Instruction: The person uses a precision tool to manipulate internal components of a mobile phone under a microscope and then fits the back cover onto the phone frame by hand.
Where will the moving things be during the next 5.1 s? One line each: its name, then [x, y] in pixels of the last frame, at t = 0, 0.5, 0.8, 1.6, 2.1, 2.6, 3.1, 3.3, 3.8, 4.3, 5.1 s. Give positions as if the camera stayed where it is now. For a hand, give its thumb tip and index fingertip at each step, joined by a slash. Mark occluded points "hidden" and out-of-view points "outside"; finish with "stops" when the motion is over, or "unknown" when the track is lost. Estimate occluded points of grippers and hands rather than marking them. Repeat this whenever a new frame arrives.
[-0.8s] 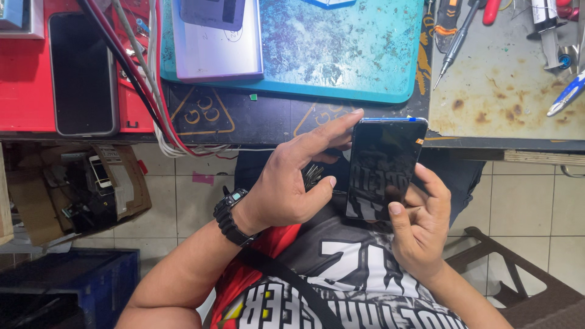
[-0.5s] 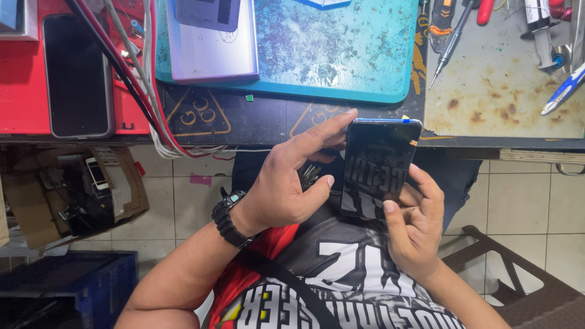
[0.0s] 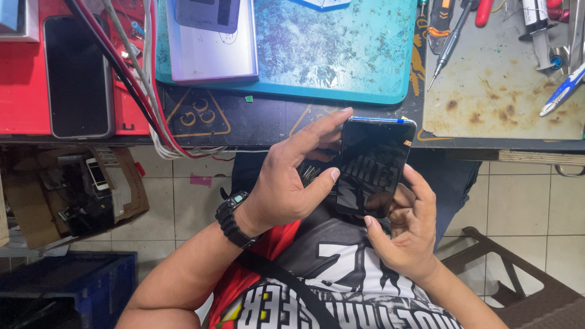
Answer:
blue-edged smartphone with exposed internals: [373, 168] [347, 186] [347, 185] [347, 222] [444, 223] [391, 216] [385, 214] [384, 202] [381, 194] [366, 201] [410, 141]
left hand: [330, 172]/[343, 113] [355, 157]/[330, 149] [361, 167]/[328, 141] [358, 186]/[361, 168] outside [373, 148]/[386, 139] [358, 168]/[379, 135] [349, 167]/[372, 140] [326, 164]/[335, 149] [333, 180]/[339, 173] [217, 12]/outside
right hand: [368, 218]/[406, 167] [357, 219]/[381, 175] [357, 225]/[379, 173] [342, 231]/[388, 169] [457, 251]/[389, 174] [427, 223]/[364, 196] [397, 242]/[395, 179] [373, 218]/[422, 180] [416, 201]/[417, 181] [393, 209]/[392, 195] [453, 153]/[459, 139]

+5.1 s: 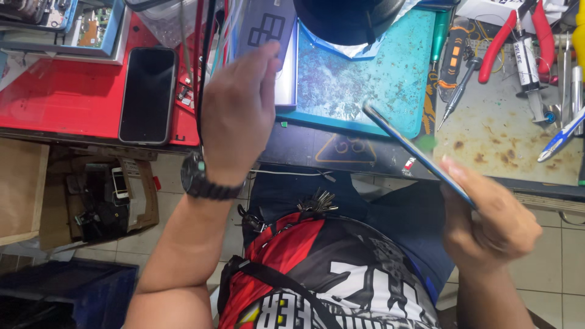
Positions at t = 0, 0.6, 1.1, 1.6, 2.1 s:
blue-edged smartphone with exposed internals: [420, 155] [415, 103] [424, 104] [467, 110] [467, 110]
grey phone back cover: [267, 26] [273, 5] [284, 64] [387, 156] [392, 98]
left hand: [277, 63]/[271, 48] [279, 38]/[262, 36] [263, 90]/[262, 76] [345, 182]/[347, 181] [360, 136]/[363, 130]
right hand: [452, 183]/[456, 171] [438, 132]/[432, 123] [453, 160]/[436, 128] [584, 127]/outside outside

